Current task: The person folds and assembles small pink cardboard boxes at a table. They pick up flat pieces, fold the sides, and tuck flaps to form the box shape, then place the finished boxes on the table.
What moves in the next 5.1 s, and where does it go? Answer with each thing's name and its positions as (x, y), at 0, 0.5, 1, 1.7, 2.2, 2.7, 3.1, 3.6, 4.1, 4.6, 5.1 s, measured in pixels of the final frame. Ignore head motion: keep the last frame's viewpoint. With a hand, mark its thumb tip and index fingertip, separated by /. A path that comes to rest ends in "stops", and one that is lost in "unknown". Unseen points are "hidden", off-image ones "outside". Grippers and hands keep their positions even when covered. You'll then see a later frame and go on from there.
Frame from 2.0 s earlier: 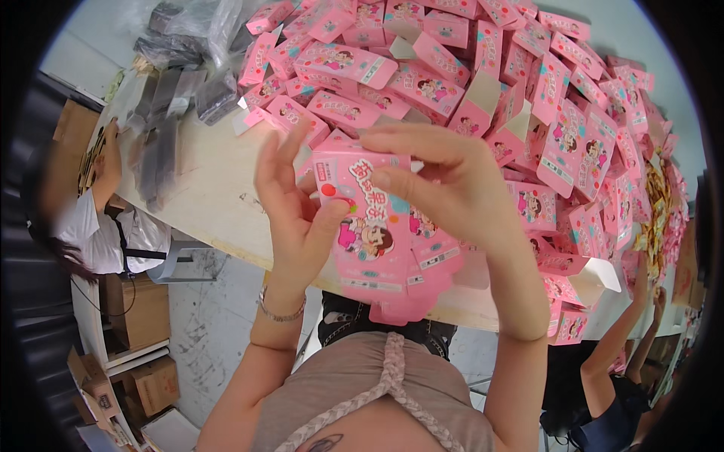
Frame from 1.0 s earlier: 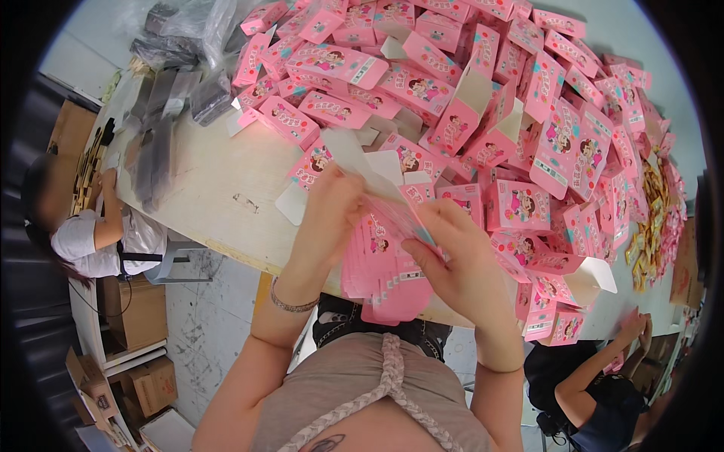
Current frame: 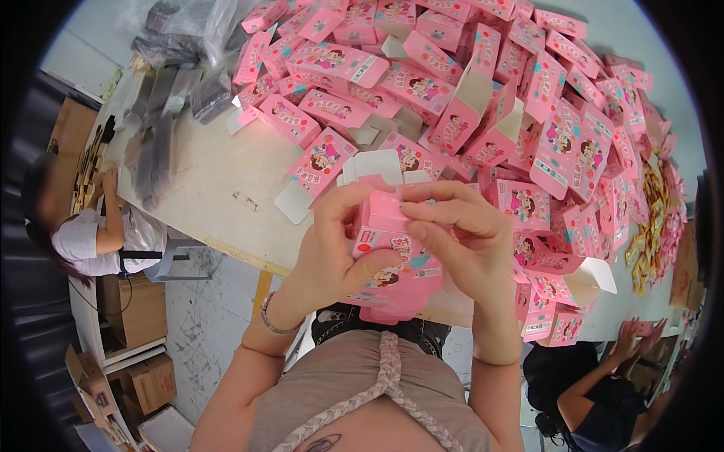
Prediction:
pink cardboard box: hidden (402, 231) (399, 216) (402, 243) (390, 255) (368, 273) (347, 31) stops
pink cardboard box: hidden hidden hidden hidden hidden hidden (391, 229) (397, 225) (409, 210) (396, 265) (385, 259)
left hand: (399, 262)/(372, 196) (256, 178)/(244, 148) (358, 202)/(345, 172) (410, 253)/(390, 175) (398, 266)/(375, 197) (366, 269)/(361, 222) (343, 225)/(333, 191) (360, 211)/(341, 178) (387, 208)/(372, 156) (407, 267)/(392, 206) (389, 277)/(380, 219)
right hand: (412, 235)/(406, 205) (422, 133)/(474, 77) (420, 224)/(447, 171) (406, 240)/(430, 190) (419, 216)/(422, 187) (392, 276)/(371, 233) (397, 226)/(432, 171) (415, 234)/(430, 192) (399, 238)/(463, 160) (424, 222)/(437, 212) (404, 269)/(400, 233)

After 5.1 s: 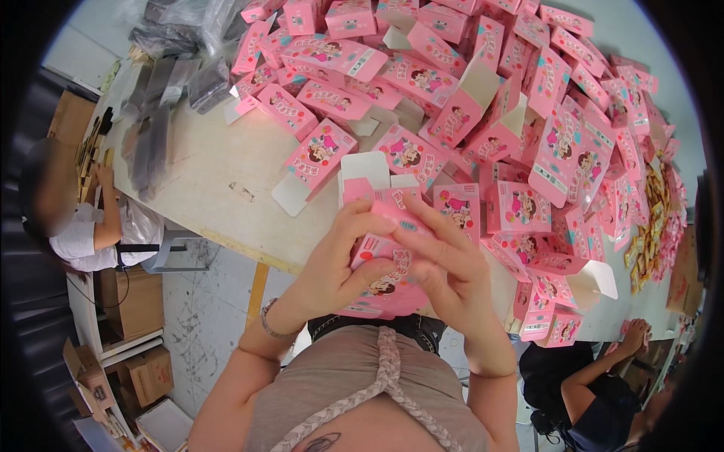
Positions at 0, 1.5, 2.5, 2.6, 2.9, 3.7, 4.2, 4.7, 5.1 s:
pink cardboard box: hidden (396, 214) (387, 261) (387, 262) (375, 258) (557, 20) stops
pink cardboard box: hidden hidden hidden hidden hidden (390, 219) (415, 235) (398, 251) (387, 260)
left hand: (388, 272)/(380, 212) (363, 185)/(376, 155) (397, 275)/(383, 201) (397, 275)/(386, 204) (378, 262)/(376, 217) (352, 189)/(355, 167) (416, 246)/(394, 165) (410, 269)/(377, 194) (401, 287)/(380, 198)
right hand: (404, 265)/(401, 228) (400, 260)/(407, 199) (420, 236)/(406, 212) (420, 239)/(407, 212) (399, 269)/(394, 226) (409, 244)/(418, 211) (402, 227)/(449, 166) (414, 220)/(414, 194) (408, 239)/(399, 210)

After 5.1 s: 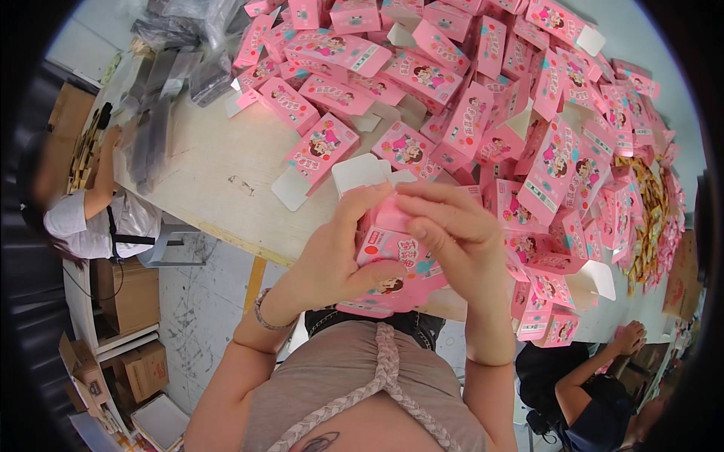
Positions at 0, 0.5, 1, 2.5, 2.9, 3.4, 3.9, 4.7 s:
pink cardboard box: hidden (406, 236) (401, 236) (402, 264) (401, 258) (401, 113) (394, 17) (394, 17)
pink cardboard box: hidden hidden hidden hidden hidden (404, 225) (396, 220) (402, 251)
left hand: (401, 282)/(382, 191) (280, 183)/(269, 139) (350, 214)/(340, 176) (411, 273)/(396, 205) (407, 276)/(392, 206) (252, 172)/(254, 142) (356, 209)/(341, 177) (410, 245)/(400, 179)
right hand: (409, 233)/(401, 204) (426, 202)/(479, 135) (416, 236)/(445, 186) (445, 212)/(451, 185) (429, 244)/(421, 210) (417, 161)/(453, 104) (414, 227)/(432, 196) (423, 216)/(444, 183)

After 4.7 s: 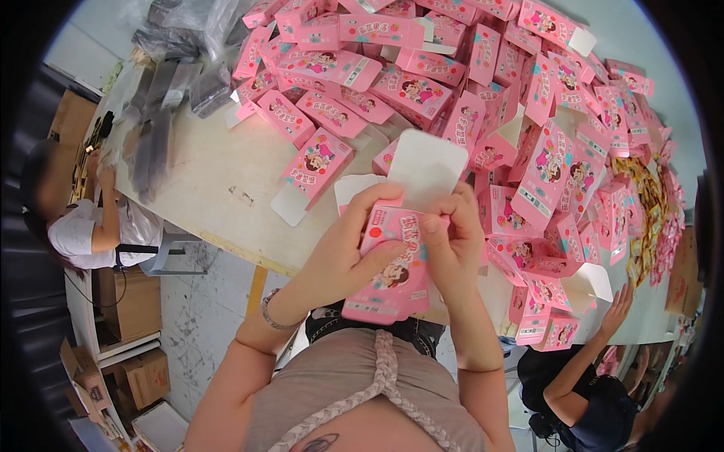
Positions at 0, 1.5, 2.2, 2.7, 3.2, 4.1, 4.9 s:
pink cardboard box: hidden (389, 235) (402, 265) (392, 268) hidden hidden hidden
pink cardboard box: hidden hidden hidden hidden (390, 243) (389, 215) (389, 265)
left hand: (403, 253)/(392, 189) (346, 213)/(337, 181) (418, 263)/(404, 194) (404, 277)/(391, 212) (311, 206)/(303, 158) (363, 190)/(381, 176) (401, 262)/(384, 199)
right hand: (415, 223)/(434, 191) (403, 255)/(426, 210) (415, 238)/(440, 202) (415, 242)/(418, 218) (469, 229)/(505, 189) (386, 261)/(396, 199) (422, 213)/(418, 199)

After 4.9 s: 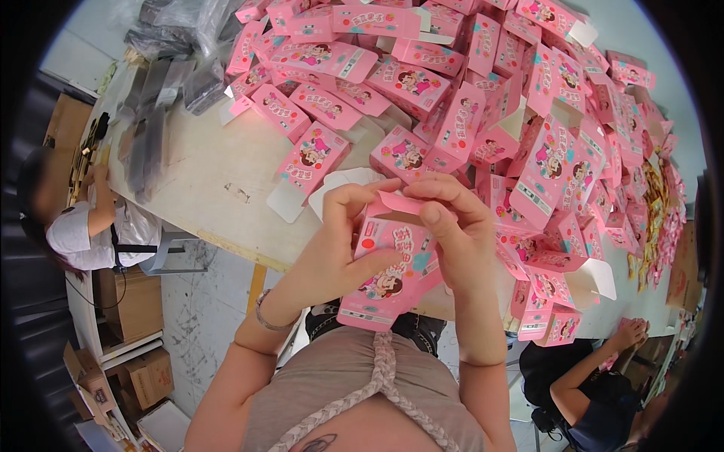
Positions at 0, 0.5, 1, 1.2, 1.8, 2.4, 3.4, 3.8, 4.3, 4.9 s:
pink cardboard box: (388, 262) (378, 276) hidden hidden hidden hidden hidden hidden hidden hidden
pink cardboard box: hidden hidden (396, 222) (379, 221) (395, 265) (385, 275) (606, 44) stops
pink cardboard box: hidden hidden hidden hidden hidden hidden (406, 223) (396, 266) (384, 260) (383, 256)
left hand: (400, 259)/(381, 193) (382, 245)/(370, 199) (318, 211)/(306, 179) (343, 195)/(348, 169) (408, 261)/(404, 203) (396, 276)/(390, 214) (374, 202)/(374, 147) (411, 259)/(400, 197) (404, 271)/(390, 198) (379, 264)/(375, 212)
right hand: (421, 208)/(417, 193) (420, 263)/(412, 225) (407, 247)/(427, 202) (403, 271)/(405, 223) (427, 217)/(440, 196) (410, 265)/(409, 239) (396, 262)/(440, 185) (415, 233)/(430, 208) (414, 243)/(412, 212) (405, 286)/(416, 215)

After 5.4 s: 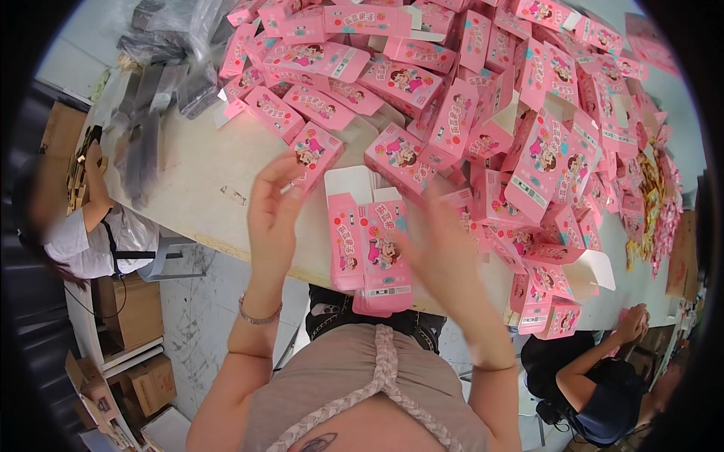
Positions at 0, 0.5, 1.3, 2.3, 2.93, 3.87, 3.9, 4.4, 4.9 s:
pink cardboard box: (379, 243) (396, 226) (398, 260) (377, 274) (506, 113) stops
pink cardboard box: hidden hidden hidden hidden (382, 235) (412, 257) (409, 262) (392, 263) hidden
left hand: (293, 189)/(289, 157) (329, 206)/(324, 178) (415, 255)/(404, 196) (392, 270)/(386, 218) (316, 205)/(309, 174) (422, 266)/(410, 188) (422, 267)/(411, 192) (399, 277)/(395, 205) (301, 199)/(286, 159)
right hand: (409, 235)/(444, 186) (413, 245)/(434, 195) (420, 230)/(442, 196) (414, 254)/(408, 225) (392, 252)/(416, 210) (449, 222)/(455, 192) (453, 219)/(456, 193) (421, 248)/(418, 212) (408, 236)/(437, 187)

